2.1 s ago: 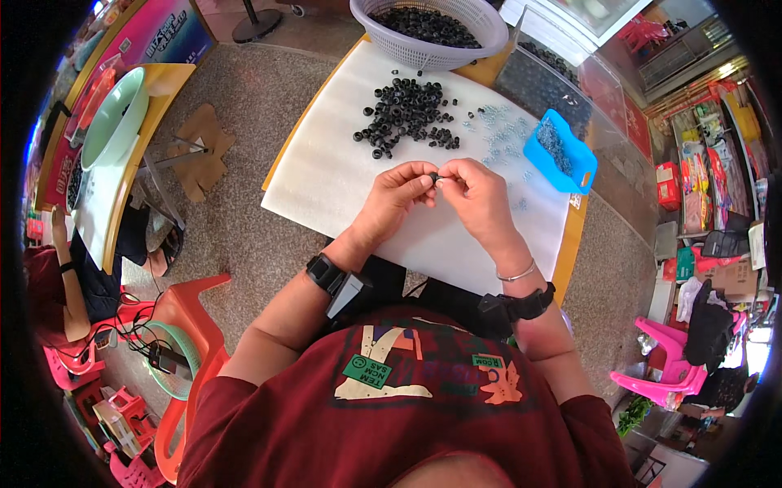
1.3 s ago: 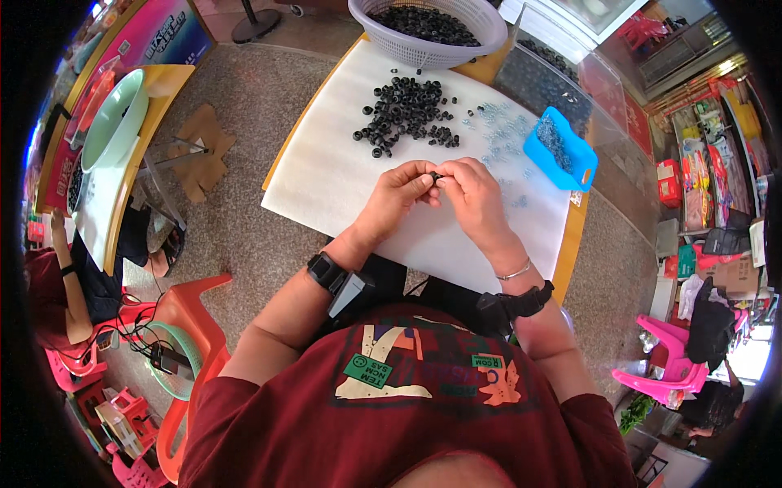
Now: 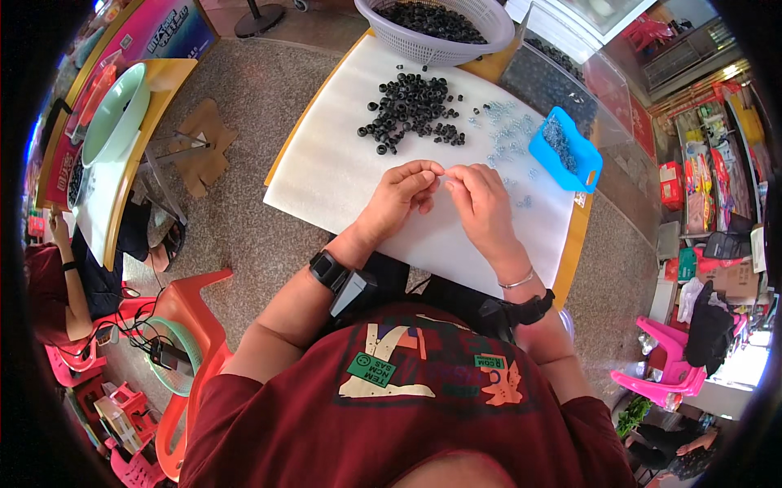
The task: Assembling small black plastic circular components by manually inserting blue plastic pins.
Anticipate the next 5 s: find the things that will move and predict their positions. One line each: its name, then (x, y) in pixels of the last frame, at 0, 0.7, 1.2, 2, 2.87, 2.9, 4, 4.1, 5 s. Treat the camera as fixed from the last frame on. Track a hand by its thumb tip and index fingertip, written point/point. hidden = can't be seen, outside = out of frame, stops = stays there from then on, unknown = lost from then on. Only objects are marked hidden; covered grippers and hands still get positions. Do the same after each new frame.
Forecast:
black plastic ring: hidden hidden hidden (414, 136) (440, 173) (441, 173) (433, 174) stops
right hand: (452, 183)/(453, 176) (448, 187)/(446, 171) (567, 59)/(570, 54) (421, 142)/(418, 133) (449, 182)/(451, 175) (449, 182)/(452, 175) (506, 184)/(505, 180) (507, 186)/(505, 182) (476, 174)/(483, 154)

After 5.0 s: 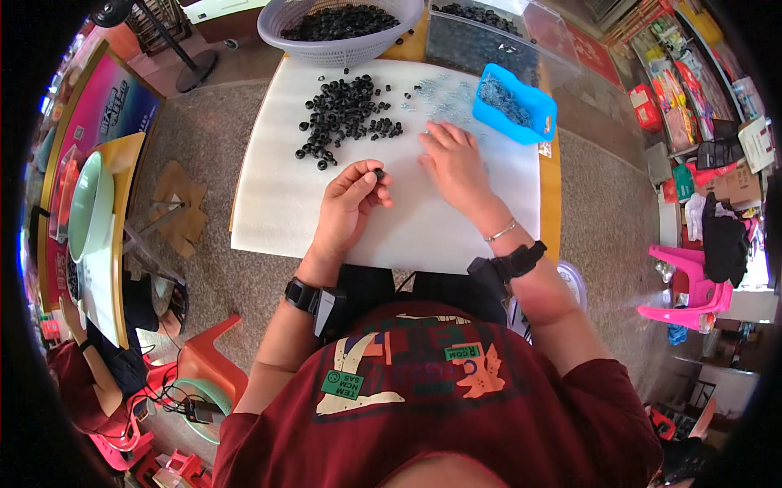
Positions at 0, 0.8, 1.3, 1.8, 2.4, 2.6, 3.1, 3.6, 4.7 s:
left hand: (370, 175)/(380, 166) (370, 175)/(380, 166) (371, 175)/(381, 165) (370, 174)/(382, 164) (372, 174)/(382, 162) (382, 179)/(390, 167) (385, 182)/(395, 172) (370, 171)/(379, 162) (377, 175)/(387, 165)
right hand: (425, 158)/(426, 136) (425, 223)/(418, 202) (447, 212)/(446, 203) (459, 137)/(458, 134) (394, 171)/(398, 169) (395, 174)/(403, 175) (395, 175)/(413, 177) (382, 139)/(382, 133) (397, 172)/(393, 166)

